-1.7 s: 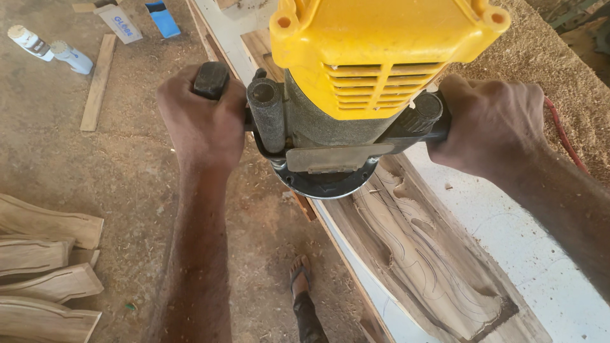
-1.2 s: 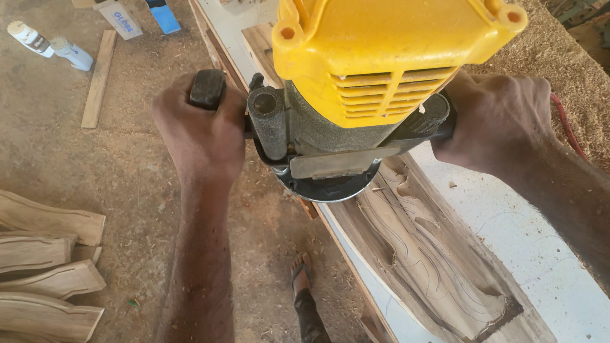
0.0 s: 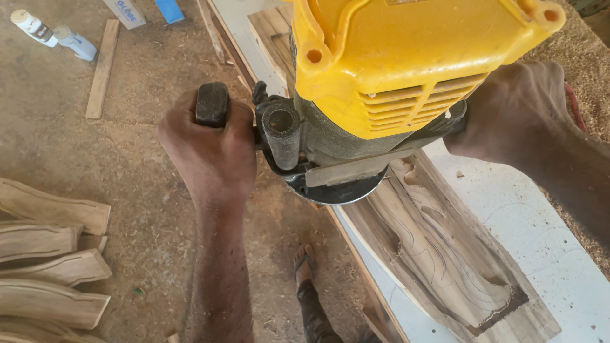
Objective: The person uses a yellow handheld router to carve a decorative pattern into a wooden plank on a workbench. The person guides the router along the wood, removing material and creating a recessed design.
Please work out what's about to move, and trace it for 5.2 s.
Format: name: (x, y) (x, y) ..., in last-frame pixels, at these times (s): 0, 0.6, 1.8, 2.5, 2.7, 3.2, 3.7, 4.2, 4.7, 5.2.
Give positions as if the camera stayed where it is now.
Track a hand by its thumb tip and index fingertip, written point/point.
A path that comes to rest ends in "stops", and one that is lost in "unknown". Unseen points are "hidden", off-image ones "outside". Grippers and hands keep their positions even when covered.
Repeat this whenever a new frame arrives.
yellow handheld router: (374, 105) (381, 115) (400, 120) (340, 127) (333, 127) (315, 126) (280, 128) (276, 127) (306, 157) (305, 142)
left hand: (230, 107)/(227, 130) (233, 120)/(230, 145) (245, 121)/(244, 152) (246, 122)/(231, 164) (266, 141)/(241, 162) (244, 127)/(232, 148) (235, 134)/(220, 127) (237, 132)/(218, 122) (257, 173)/(229, 151) (258, 153)/(234, 133)
right hand: (463, 114)/(478, 92) (467, 131)/(473, 79) (471, 121)/(467, 65) (449, 119)/(461, 110) (446, 120)/(461, 112) (432, 117)/(450, 113) (412, 130)/(426, 118) (407, 128)/(417, 117) (419, 141)/(429, 133) (429, 143)/(435, 131)

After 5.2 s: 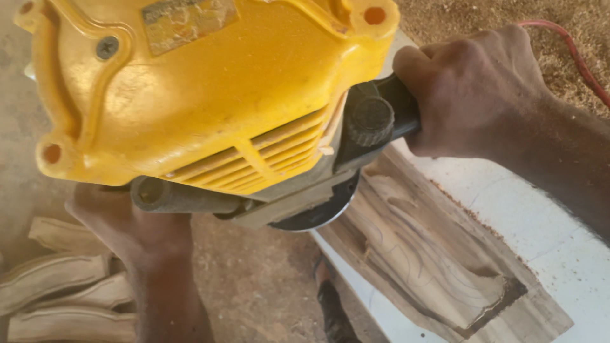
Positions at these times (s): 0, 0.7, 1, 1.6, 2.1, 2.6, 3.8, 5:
yellow handheld router: (243, 124) (205, 126) (207, 125) (202, 120) (210, 121) (223, 126) (239, 126) (265, 123)
left hand: (162, 141)/(148, 125) (152, 132)/(121, 113) (163, 134)/(131, 115) (150, 143)/(134, 124) (158, 136)/(151, 126) (164, 135)/(157, 128) (162, 137)/(161, 125) (155, 147)/(163, 161)
right hand: (414, 105)/(418, 88) (383, 110)/(399, 95) (382, 107)/(396, 95) (382, 112)/(396, 97) (382, 111)/(399, 96) (391, 119)/(404, 101) (406, 120)/(404, 104) (405, 121)/(405, 106)

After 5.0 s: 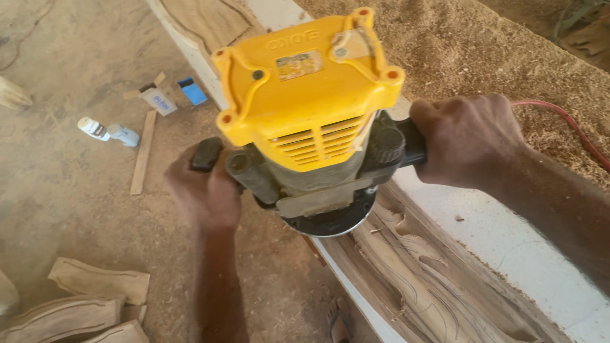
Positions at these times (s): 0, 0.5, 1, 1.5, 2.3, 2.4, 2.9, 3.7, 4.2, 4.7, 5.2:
yellow handheld router: (313, 141) (321, 138) (318, 139) (313, 137) (316, 134) (316, 133) (320, 131) (327, 133) (327, 132) (331, 132) (333, 131)
left hand: (224, 152)/(227, 165) (227, 155)/(225, 169) (227, 152)/(228, 167) (228, 147)/(234, 154) (228, 151)/(233, 164) (228, 152)/(234, 164) (222, 157)/(229, 170) (227, 155)/(228, 171) (230, 154)/(234, 163) (226, 155)/(229, 166) (225, 160)/(225, 172)
right hand: (429, 148)/(429, 136) (426, 147)/(431, 133) (426, 146)/(431, 135) (427, 145)/(430, 133) (426, 139)/(432, 132) (425, 138)/(430, 131) (423, 140)/(430, 130) (432, 143)/(439, 137) (428, 136)/(433, 123) (423, 136)/(432, 122) (423, 131)/(429, 121)

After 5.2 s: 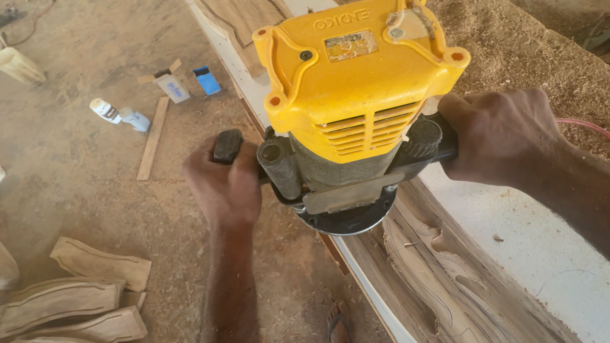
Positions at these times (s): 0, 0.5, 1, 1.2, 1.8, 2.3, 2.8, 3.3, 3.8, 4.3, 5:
yellow handheld router: (358, 129) (357, 128) (351, 129) (339, 130) (335, 137) (327, 136) (321, 135) (322, 137) (330, 138) (344, 159) (372, 227)
left hand: (246, 150)/(246, 162) (244, 154)/(243, 169) (246, 153)/(245, 171) (255, 157)/(256, 168) (286, 146)/(280, 172) (276, 150)/(275, 172) (263, 145)/(265, 157) (263, 143)/(264, 143) (261, 150)/(260, 135) (264, 168)/(266, 179) (262, 249)/(266, 258)
right hand: (450, 136)/(457, 126) (450, 140)/(460, 133) (456, 145)/(462, 138) (460, 147)/(460, 137) (450, 151)/(458, 142) (443, 151)/(454, 139) (451, 148)/(455, 141) (457, 149)/(459, 141) (457, 154)/(451, 139) (469, 183)/(470, 169) (509, 247)/(503, 228)

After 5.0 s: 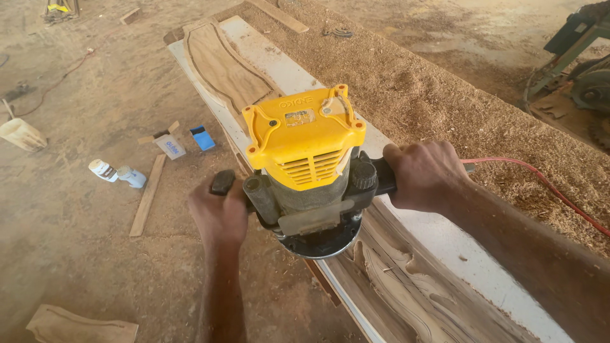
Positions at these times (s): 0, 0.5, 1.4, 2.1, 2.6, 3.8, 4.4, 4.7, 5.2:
yellow handheld router: (310, 171) (313, 184) (330, 202) (355, 224) (380, 223) (361, 220) (370, 187) (356, 185) (365, 187)
left hand: (237, 186)/(239, 193) (239, 194)/(240, 204) (249, 207)/(248, 218) (260, 251)/(259, 263) (275, 257)/(275, 276) (273, 240)/(273, 259) (277, 213)/(279, 222) (274, 197)/(274, 199) (285, 186)/(281, 200)
right hand: (403, 184)/(399, 172) (408, 195)/(405, 182) (413, 206)/(422, 199) (449, 222)/(447, 221) (462, 212)/(460, 195) (456, 220)/(449, 202) (444, 195)/(453, 189) (452, 204)/(460, 200) (453, 210)/(469, 213)

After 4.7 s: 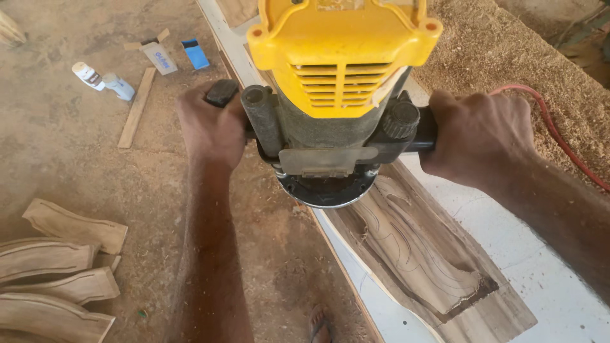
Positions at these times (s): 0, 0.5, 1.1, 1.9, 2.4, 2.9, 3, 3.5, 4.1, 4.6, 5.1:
yellow handheld router: (335, 95) (345, 97) (358, 100) (348, 96) (350, 93) (348, 94) (348, 94) (355, 91) (362, 95) (353, 92) (348, 113)
left hand: (240, 96)/(240, 100) (252, 82)/(246, 100) (238, 119)/(238, 132) (238, 114)/(238, 125) (239, 112)/(241, 122) (238, 115)/(240, 121) (239, 114)/(239, 120) (239, 116)/(241, 130) (241, 117)/(240, 132) (241, 117)/(241, 132) (251, 126)/(246, 139)
right hand: (439, 133)/(450, 130) (438, 139)/(456, 143) (437, 119)/(439, 108) (428, 121)/(442, 113) (431, 121)/(443, 114) (431, 112)/(441, 105) (432, 110)/(441, 102) (436, 109)/(432, 87) (437, 118)/(434, 95) (433, 116)/(431, 102) (436, 137)/(438, 124)

